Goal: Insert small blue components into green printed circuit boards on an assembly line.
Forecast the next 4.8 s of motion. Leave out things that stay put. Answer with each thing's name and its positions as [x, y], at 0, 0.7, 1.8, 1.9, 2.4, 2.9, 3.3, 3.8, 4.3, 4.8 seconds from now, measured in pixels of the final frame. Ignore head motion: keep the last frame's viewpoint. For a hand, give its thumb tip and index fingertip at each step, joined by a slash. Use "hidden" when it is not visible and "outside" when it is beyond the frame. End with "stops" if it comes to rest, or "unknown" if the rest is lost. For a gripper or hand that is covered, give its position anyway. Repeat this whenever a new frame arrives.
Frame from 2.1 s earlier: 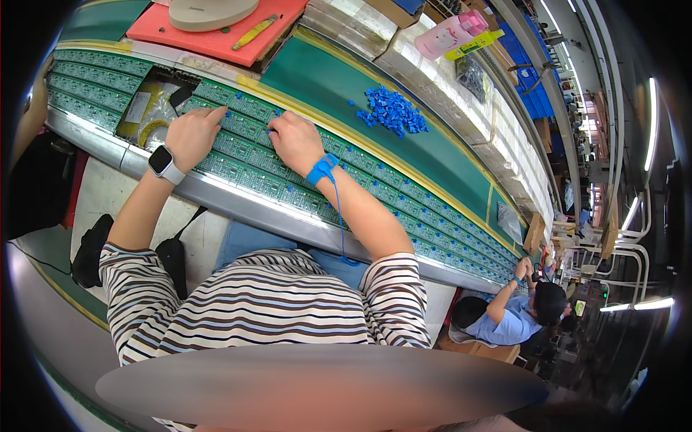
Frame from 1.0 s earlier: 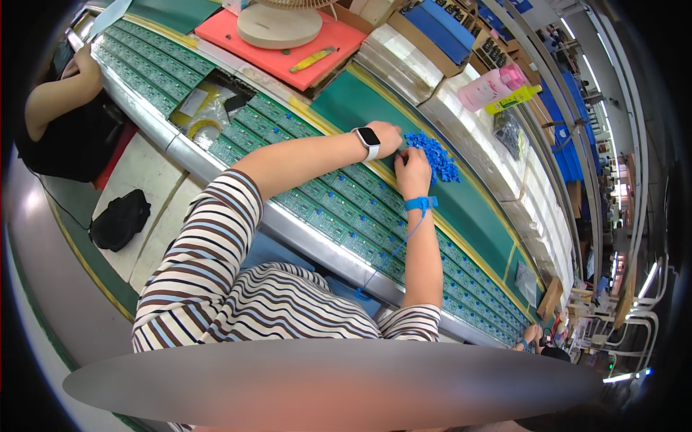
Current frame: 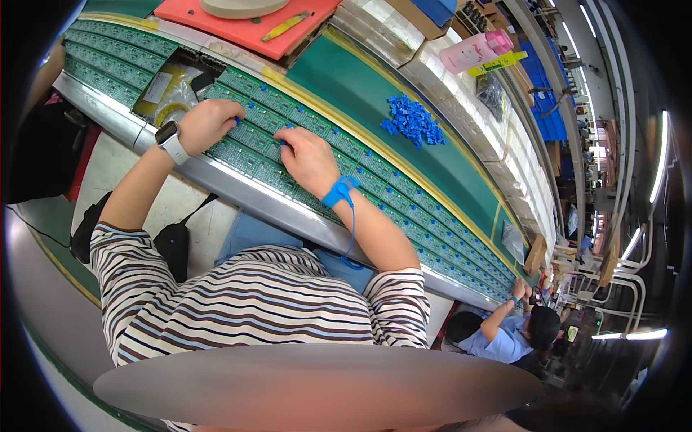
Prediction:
small blue component: hidden hidden hidden hidden hidden hidden [377, 114] [313, 120] [229, 138] [230, 144]
small blue component: hidden hidden hidden hidden hidden [374, 113] [383, 119] [366, 128] [321, 144] [271, 165]
left hand: [234, 122]/[238, 117] [233, 123]/[236, 120] [220, 132]/[227, 118] [219, 132]/[226, 119] [221, 131]/[229, 119] [306, 114]/[310, 107] [372, 116]/[376, 112] [298, 97]/[303, 92] [222, 138]/[227, 132] [224, 145]/[228, 140]
right hand: [286, 146]/[282, 139] [284, 148]/[284, 140] [290, 143]/[289, 135] [328, 130]/[328, 121] [376, 122]/[378, 117] [373, 118]/[375, 110] [383, 121]/[386, 115] [364, 133]/[367, 131] [269, 167]/[267, 163] [273, 171]/[272, 163]

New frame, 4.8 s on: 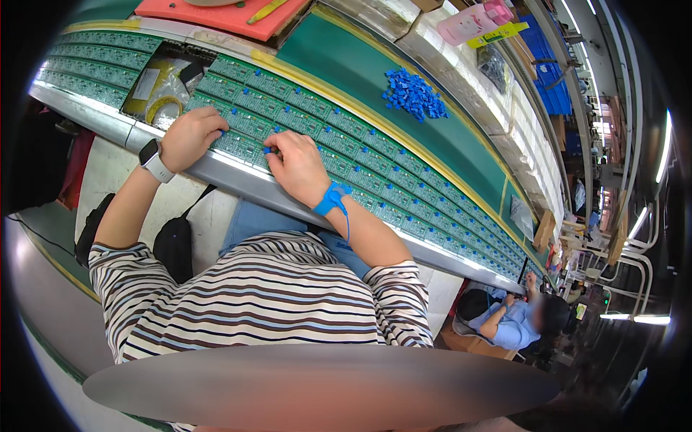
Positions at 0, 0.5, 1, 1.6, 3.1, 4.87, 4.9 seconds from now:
left hand: [218, 134]/[222, 129] [198, 125]/[205, 104] [205, 133]/[211, 113] [215, 116]/[222, 103] [228, 115]/[231, 97] [260, 62]/[263, 57] [252, 65]/[255, 59]
right hand: [270, 155]/[269, 147] [275, 158]/[275, 152] [277, 155]/[275, 140] [352, 189]/[354, 183] [390, 207]/[391, 207] [361, 91]/[361, 88] [362, 91]/[362, 87]

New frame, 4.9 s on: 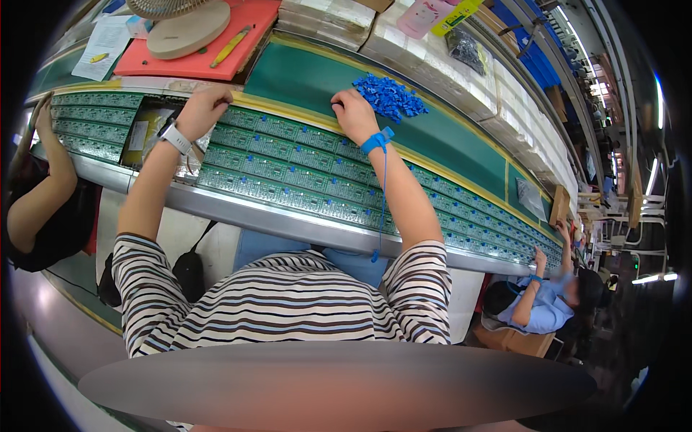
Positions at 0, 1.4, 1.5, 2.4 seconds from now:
small blue component: hidden [296, 130] [291, 129] [284, 150]
left hand: [226, 105]/[227, 99] [218, 113]/[221, 106] [220, 114]/[225, 101] [211, 120]/[213, 111]
right hand: [335, 106]/[334, 103] [297, 134]/[296, 127] [292, 136]/[289, 123] [281, 154]/[279, 149]

